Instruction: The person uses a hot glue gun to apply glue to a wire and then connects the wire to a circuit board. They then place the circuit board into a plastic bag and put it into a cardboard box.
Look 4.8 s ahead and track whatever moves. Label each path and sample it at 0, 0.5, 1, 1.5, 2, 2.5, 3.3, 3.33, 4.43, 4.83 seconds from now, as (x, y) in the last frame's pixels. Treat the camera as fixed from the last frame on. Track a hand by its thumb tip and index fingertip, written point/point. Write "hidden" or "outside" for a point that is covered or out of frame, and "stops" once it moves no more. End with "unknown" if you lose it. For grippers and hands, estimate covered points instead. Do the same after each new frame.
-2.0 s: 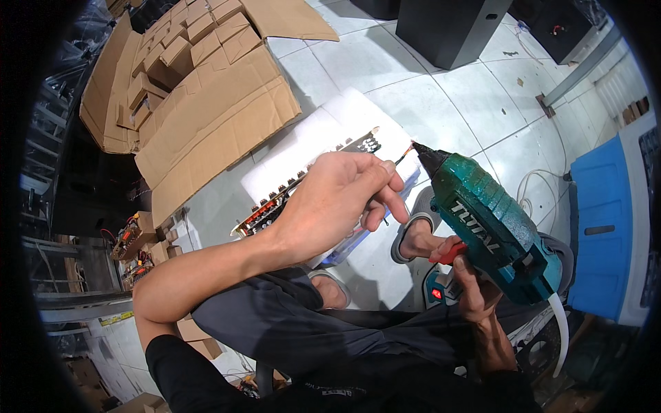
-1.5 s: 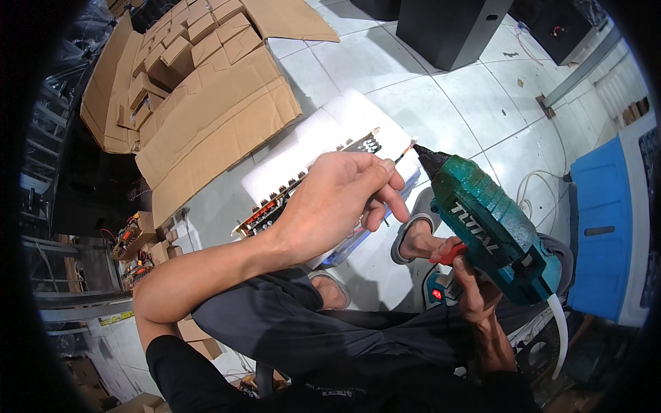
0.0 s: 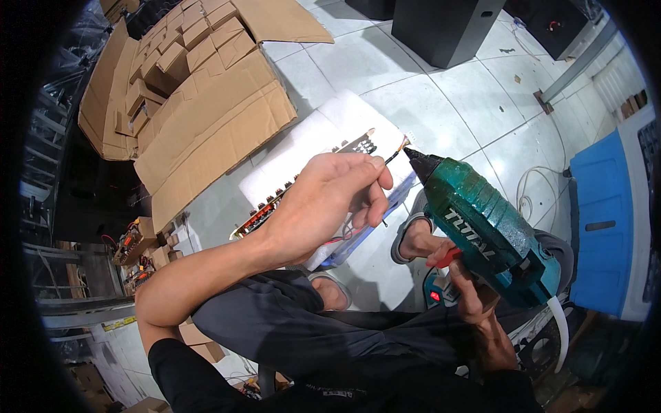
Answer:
left hand: (380, 159)/(388, 190) (381, 163)/(388, 192) (376, 169)/(390, 193) (376, 170)/(389, 193) (379, 169)/(389, 193) (384, 166)/(389, 192) (384, 175)/(386, 190) stops
right hand: (448, 262)/(437, 253) (450, 265)/(441, 248) (450, 264)/(443, 244) (450, 263)/(443, 244) (452, 264)/(445, 240) (453, 264)/(449, 241) (448, 269)/(441, 251) (448, 267)/(441, 250) (455, 260)/(445, 245) (454, 259)/(444, 243)

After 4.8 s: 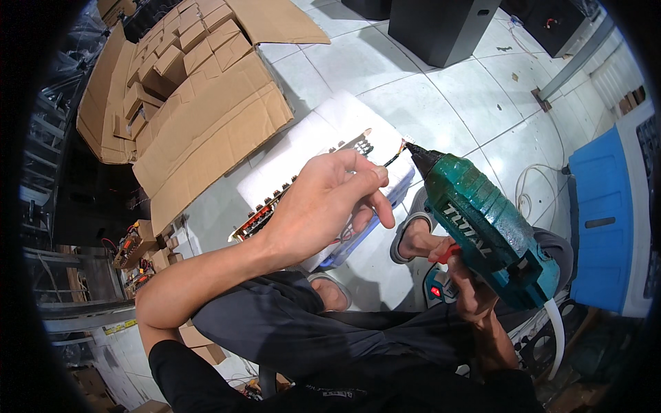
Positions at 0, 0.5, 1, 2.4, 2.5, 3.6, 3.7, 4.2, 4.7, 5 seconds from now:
right hand: (452, 258)/(443, 242) (454, 259)/(443, 244) (454, 260)/(446, 238) (456, 261)/(444, 254) (456, 262)/(445, 254) (450, 273)/(449, 241) (449, 273)/(448, 241) (452, 272)/(456, 235) (459, 265)/(453, 238) (456, 262)/(448, 240)

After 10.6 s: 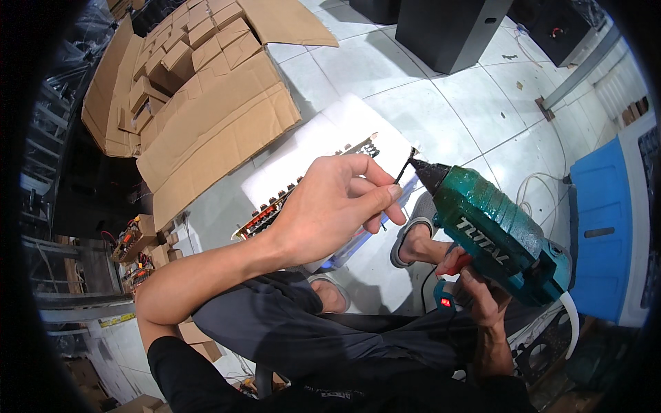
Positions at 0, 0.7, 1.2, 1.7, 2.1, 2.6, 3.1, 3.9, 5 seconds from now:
right hand: (456, 274)/(453, 246) (458, 272)/(449, 259) (457, 272)/(451, 255) (459, 265)/(449, 256) (455, 272)/(450, 251) (452, 269)/(447, 248) (455, 268)/(450, 244) (460, 270)/(457, 244) (460, 275)/(456, 246)

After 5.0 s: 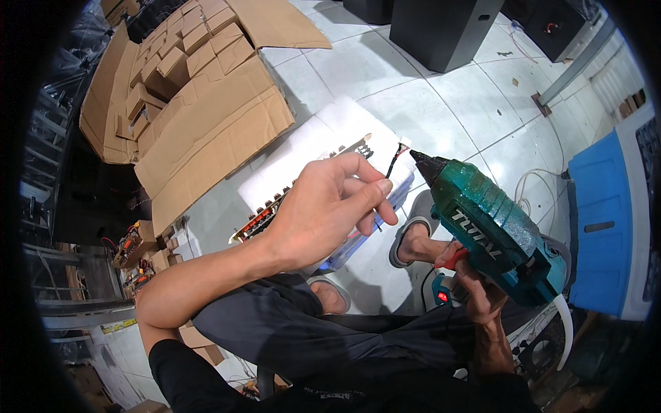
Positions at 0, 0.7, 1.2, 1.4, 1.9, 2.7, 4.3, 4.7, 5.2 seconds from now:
left hand: (383, 188)/(382, 197) (385, 182)/(384, 193) (378, 175)/(387, 193) (378, 174)/(387, 196) (375, 169)/(383, 194) (372, 168)/(376, 194) (376, 171)/(382, 196) (370, 165)/(379, 190) (382, 175)/(385, 191)
right hand: (456, 274)/(452, 245) (455, 271)/(451, 242) (454, 272)/(455, 240) (444, 271)/(435, 254) (444, 268)/(435, 251) (447, 272)/(441, 257) unknown

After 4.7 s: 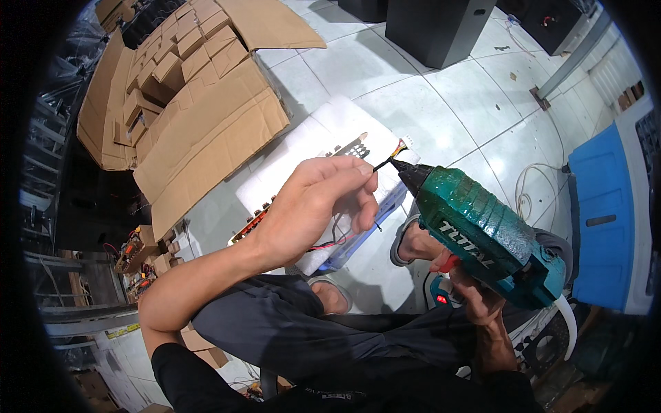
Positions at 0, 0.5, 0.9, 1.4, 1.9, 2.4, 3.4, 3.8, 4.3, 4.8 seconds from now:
left hand: (365, 165)/(376, 190) (378, 175)/(382, 191) (379, 176)/(378, 188) (380, 181)/(379, 189) (383, 185)/(379, 194) (384, 181)/(381, 193) (380, 187)/(377, 195) stops
right hand: (446, 271)/(442, 248) (457, 264)/(450, 240) (442, 267)/(435, 249) (442, 268)/(435, 243) (445, 264)/(436, 242) (441, 265)/(433, 246) (455, 270)/(457, 233) (461, 271)/(455, 240) (460, 276)/(450, 249) (462, 270)/(456, 241)

